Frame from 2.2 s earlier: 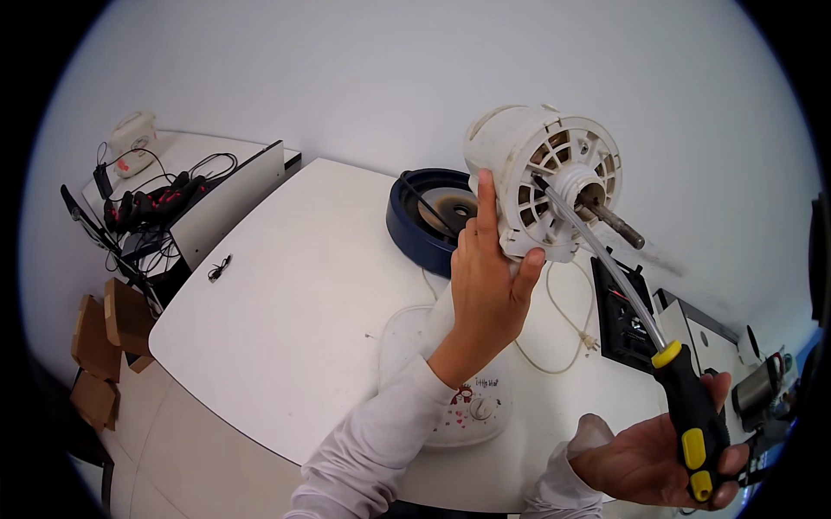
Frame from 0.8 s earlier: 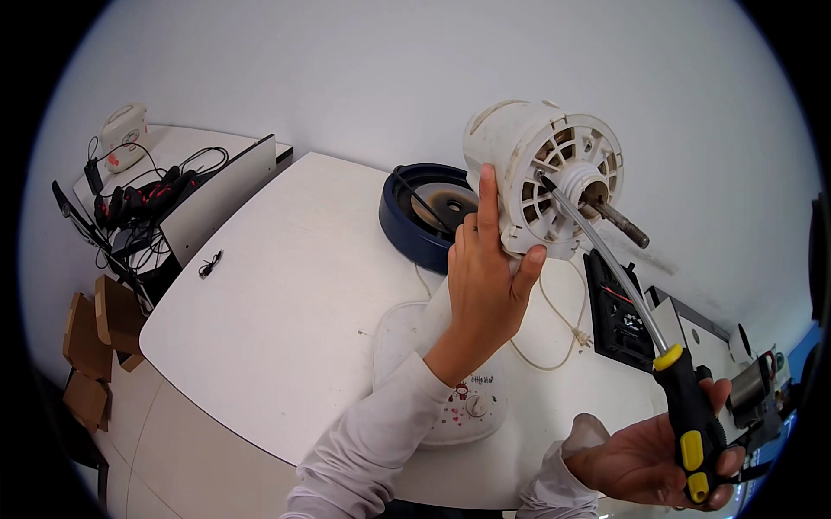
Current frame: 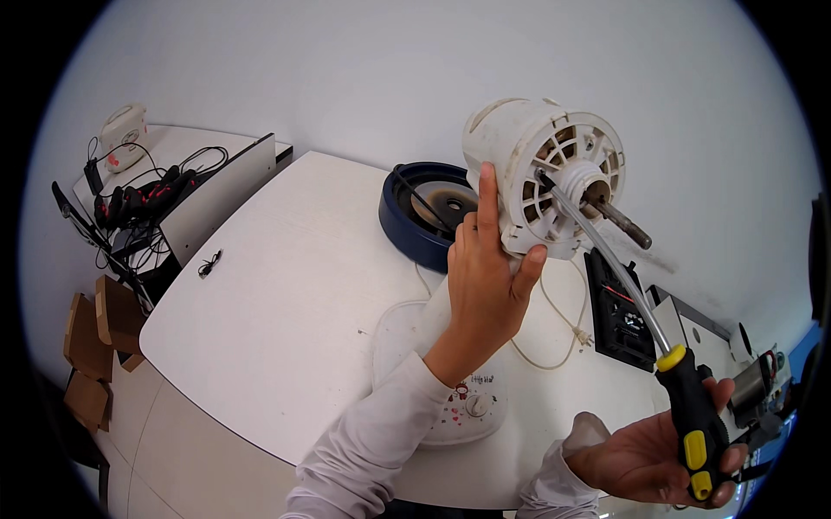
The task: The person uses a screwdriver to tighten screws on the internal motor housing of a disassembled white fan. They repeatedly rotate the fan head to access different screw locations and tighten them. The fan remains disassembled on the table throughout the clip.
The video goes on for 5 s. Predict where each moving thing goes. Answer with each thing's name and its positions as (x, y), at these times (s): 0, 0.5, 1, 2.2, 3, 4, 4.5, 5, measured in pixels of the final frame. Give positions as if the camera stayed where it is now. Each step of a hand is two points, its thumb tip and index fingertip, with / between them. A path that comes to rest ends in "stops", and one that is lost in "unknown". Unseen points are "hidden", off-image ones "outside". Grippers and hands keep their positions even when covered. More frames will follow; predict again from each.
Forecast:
black and yellow screwdriver: (674, 363) (675, 362) (679, 360) (678, 360) (709, 329) (717, 317) (688, 353) (714, 326)
right hand: (689, 471)/(721, 472) (687, 477)/(720, 477) (693, 470)/(724, 472) (692, 464)/(724, 471) (738, 441)/(783, 409) unknown

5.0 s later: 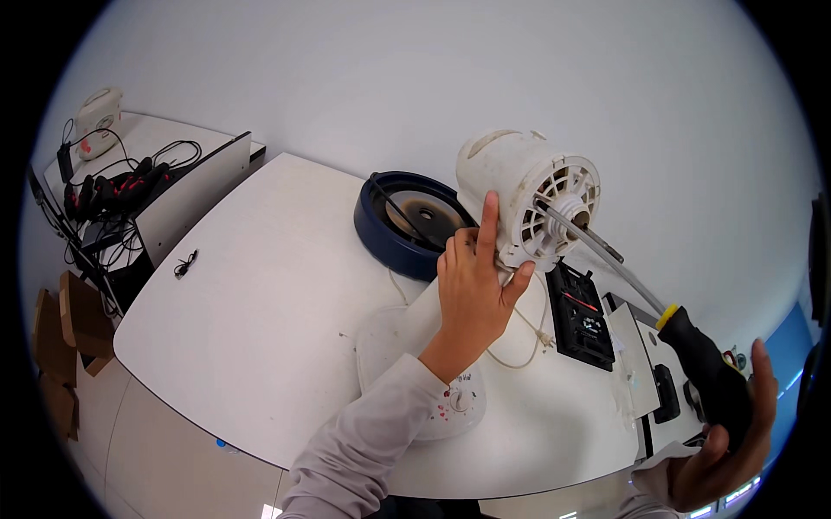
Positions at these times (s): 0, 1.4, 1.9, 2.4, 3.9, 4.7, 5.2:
black and yellow screwdriver: (671, 320) (671, 324) (676, 325) (670, 329) (665, 337) (654, 354) (638, 355)
left hand: (533, 262)/(477, 198) (537, 265)/(481, 198) (544, 270)/(495, 201) (537, 269)/(489, 201) (537, 269)/(483, 201) (536, 273)/(484, 205) (525, 273)/(469, 205)
right hand: (710, 431)/(755, 361) (706, 422)/(749, 370) (720, 422)/(761, 376) (711, 411)/(747, 379) (686, 452)/(752, 380) (664, 453)/(727, 408) (680, 471)/(724, 414)

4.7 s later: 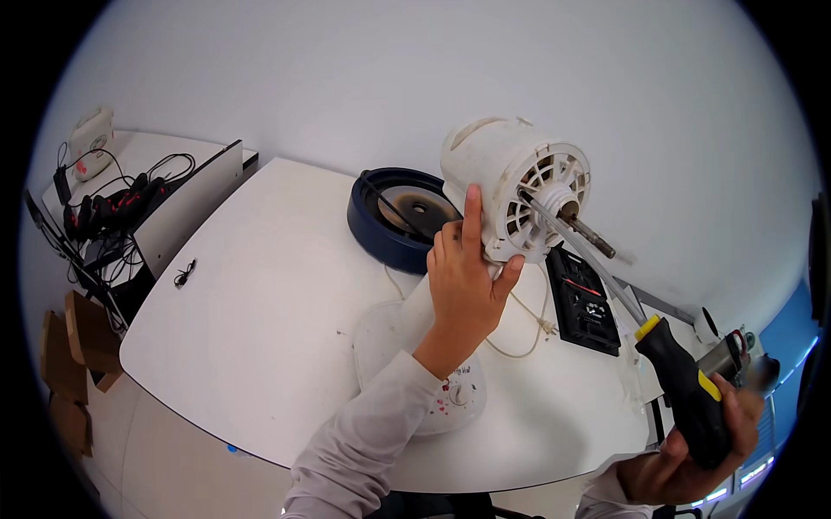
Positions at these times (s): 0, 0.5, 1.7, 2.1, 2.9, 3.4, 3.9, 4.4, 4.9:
black and yellow screwdriver: (651, 333) (651, 334) (675, 294) (673, 295) (676, 304) (681, 294) (592, 395) (541, 409) (543, 409)
left hand: (524, 256)/(466, 190) (512, 257)/(450, 192) (507, 256)/(442, 196) (507, 256)/(444, 194) (516, 257)/(451, 193) (518, 255)/(440, 186) (506, 246)/(436, 184) (454, 302)/(421, 223) outside
right hand: (666, 439)/(734, 389) (684, 460)/(731, 395) (713, 383)/(731, 346) (710, 380)/(729, 347) (695, 409)/(726, 372) (711, 385)/(743, 349) (603, 426)/(622, 415) (549, 431)/(560, 422) (555, 425)/(564, 415)

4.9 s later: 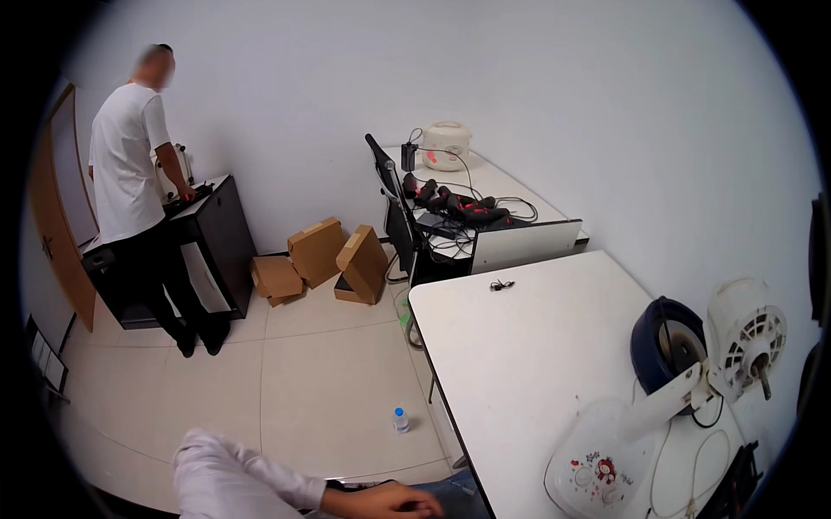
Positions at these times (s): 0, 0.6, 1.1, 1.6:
left hand: (436, 516)/(449, 513) (334, 513)/(338, 501) (307, 518)/(299, 510) outside

